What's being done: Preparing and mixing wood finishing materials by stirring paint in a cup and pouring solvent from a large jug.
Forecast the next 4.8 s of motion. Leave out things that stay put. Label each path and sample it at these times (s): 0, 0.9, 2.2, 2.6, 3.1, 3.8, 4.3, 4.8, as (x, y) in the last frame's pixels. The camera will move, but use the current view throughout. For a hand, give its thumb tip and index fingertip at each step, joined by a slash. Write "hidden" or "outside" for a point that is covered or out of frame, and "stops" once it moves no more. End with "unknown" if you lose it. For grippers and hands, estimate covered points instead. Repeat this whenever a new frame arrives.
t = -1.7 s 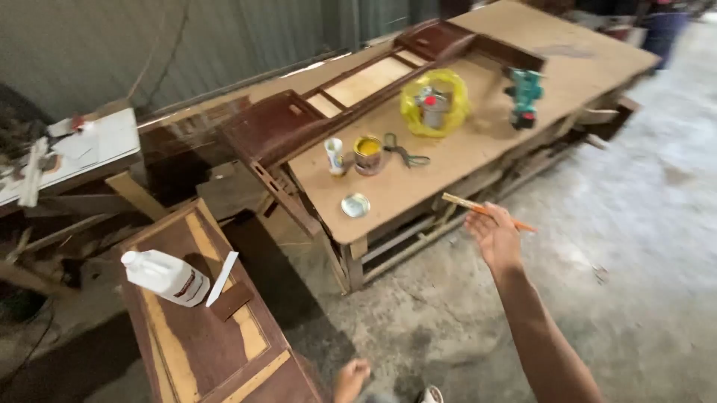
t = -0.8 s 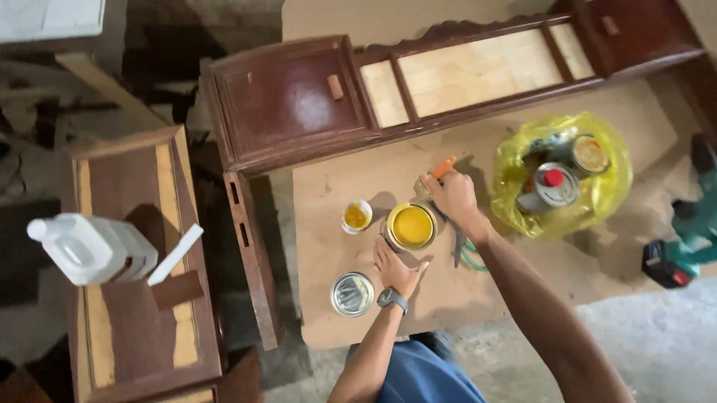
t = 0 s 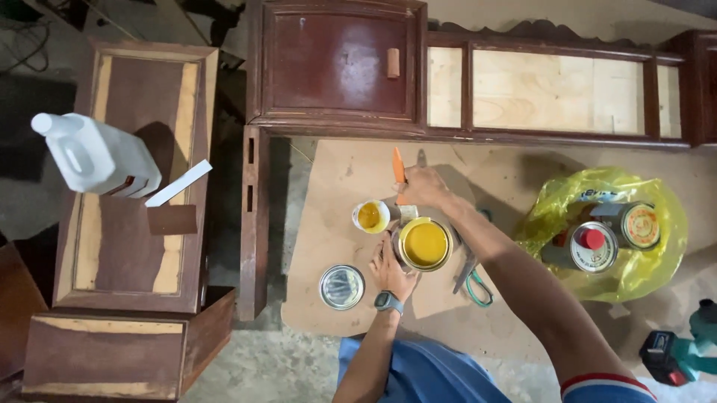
orange-handled paintbrush: (401, 184) (412, 184) (463, 216) (443, 216) (433, 224) (427, 231) (519, 242) (536, 263)
left hand: (417, 269)/(387, 234) (423, 268)/(388, 233) (423, 269)/(398, 221) (423, 270)/(399, 221) (420, 270)/(397, 222) (386, 275)/(379, 249) (359, 301)/(352, 259) (354, 305)/(330, 261)
right hand: (394, 190)/(406, 192) (413, 189)/(417, 190) (451, 207)/(448, 211) (430, 208)/(428, 219) (429, 214)/(421, 222) (419, 213)/(418, 226) (545, 223)/(530, 244) (552, 261)/(533, 264)

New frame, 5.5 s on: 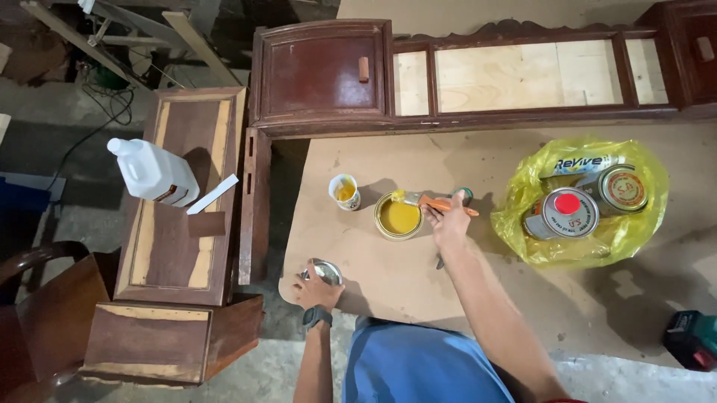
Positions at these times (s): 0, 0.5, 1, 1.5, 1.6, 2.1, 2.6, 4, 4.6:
orange-handled paintbrush: (432, 203) (400, 227) (556, 274) (553, 300) (552, 298) (541, 288) (516, 276) (519, 292) (532, 299)
round metal tin lid: (325, 274) (327, 277) (368, 216) (403, 211) stops
left hand: (344, 284)/(307, 261) (345, 284)/(303, 267) (370, 223)/(367, 202) (411, 244)/(419, 201) (410, 242)/(419, 205) (413, 193)/(410, 177) (413, 187)/(406, 177) (392, 132)/(383, 112) (393, 154)/(395, 130)
right hand: (462, 191)/(439, 200) (419, 206)/(409, 221) (567, 261)/(552, 253) (572, 292)/(550, 289) (570, 289)/(551, 289) (558, 278)/(552, 288) (531, 261)/(524, 262) (535, 275)/(524, 282) (549, 274)/(542, 287)

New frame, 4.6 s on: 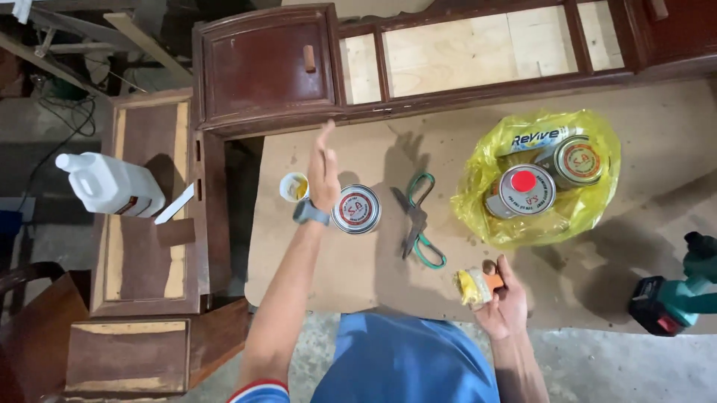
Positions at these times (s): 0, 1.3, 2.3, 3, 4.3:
orange-handled paintbrush: (486, 284) (488, 312) (511, 325) (680, 329) (618, 245)
tin of yellow paint: (356, 210) (356, 210) (364, 211) (611, 210) (609, 221)
round metal tin lid: (356, 208) (356, 208) (363, 208) (618, 209) (617, 220)
left hand: (328, 150)/(330, 124) (367, 163)/(356, 136) (367, 237)/(371, 186) (608, 244)/(626, 179) (618, 257)/(619, 189)
right hand: (503, 257)/(494, 272) (506, 281)/(492, 301) (543, 312)/(519, 318) outside/(694, 320) (629, 220)/(593, 207)

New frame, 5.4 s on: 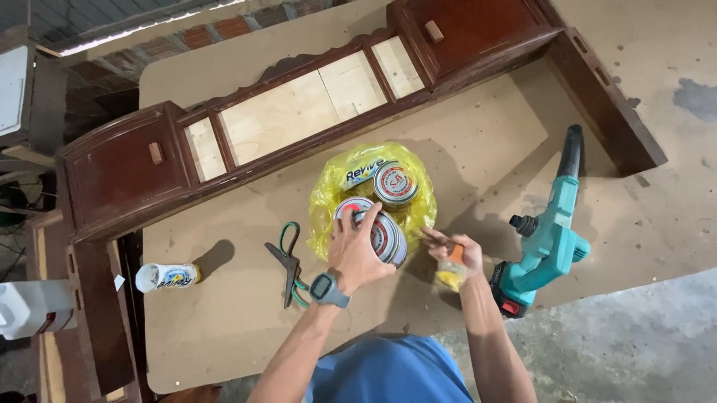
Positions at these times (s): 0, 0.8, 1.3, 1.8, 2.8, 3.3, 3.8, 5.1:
orange-handled paintbrush: (455, 260) (482, 302) (492, 280) (307, 272) (139, 280) (220, 277) (161, 291) (230, 263)
tin of yellow paint: (381, 241) (411, 229) (423, 228) (411, 234) stops
round metal tin lid: (381, 238) (412, 226) (425, 224) (408, 233) stops
small white plastic cup: (167, 276) (167, 276) (167, 276) (167, 276) (178, 285) (188, 288) (209, 279) (195, 280)
left hand: (391, 268)/(378, 204) (421, 254)/(417, 201) (441, 257)/(428, 202) (235, 296)/(206, 297) (206, 281)/(187, 268) (209, 285)/(187, 271) (226, 290)/(208, 273) (163, 371)/(157, 361)
right hand: (456, 236)/(421, 226) (482, 271)/(449, 251) (506, 277)/(509, 261) (333, 241)/(321, 245) (165, 269)/(170, 264) (252, 268)/(240, 271) (183, 277)/(186, 279) (263, 256)/(254, 259)

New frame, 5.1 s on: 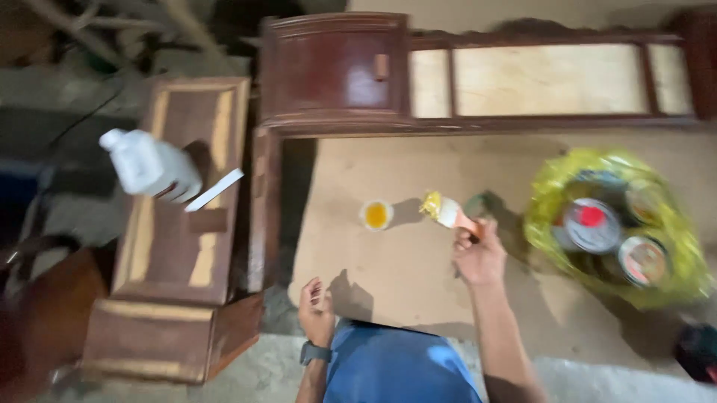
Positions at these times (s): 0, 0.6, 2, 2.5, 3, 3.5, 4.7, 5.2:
orange-handled paintbrush: (458, 218) (326, 230) (321, 225) stops
large white plastic jug: (154, 167) (154, 167) (154, 168) (159, 168) (152, 230) (194, 347) (444, 279) (466, 285)
left hand: (325, 292)/(318, 279) (217, 307)/(210, 298) (134, 159)/(124, 139) (139, 151)/(138, 138) (98, 209)/(111, 207) (141, 325)/(141, 321) (434, 167)/(497, 193) (465, 273)/(468, 250)
right hand: (488, 223)/(478, 223) (344, 237)/(343, 239) unknown

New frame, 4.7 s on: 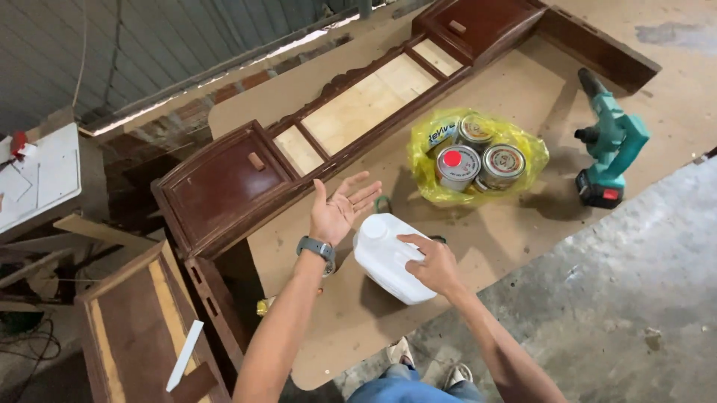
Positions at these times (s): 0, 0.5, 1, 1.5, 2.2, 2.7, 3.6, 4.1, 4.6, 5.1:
large white plastic jug: (394, 259) (412, 250) (412, 254) (413, 260) (412, 255) (411, 249) (393, 252) (386, 261) (381, 266) (379, 259)
left hand: (309, 179)/(365, 169) (397, 239)/(388, 223) (391, 227)/(384, 224) (401, 234)/(398, 225) (392, 257)/(364, 258) (487, 232)/(462, 215) (393, 274)/(388, 260) (371, 274)/(375, 271) (367, 274)/(370, 262) (389, 255)/(359, 229)
right hand: (414, 265)/(400, 239) (411, 244)/(403, 228) (409, 246)/(403, 229) (417, 247)/(412, 229) (393, 223)/(407, 216) (372, 227)/(375, 232) (399, 195)/(380, 198) (391, 208)/(376, 206) (372, 219)/(378, 214) (374, 222)/(374, 218)

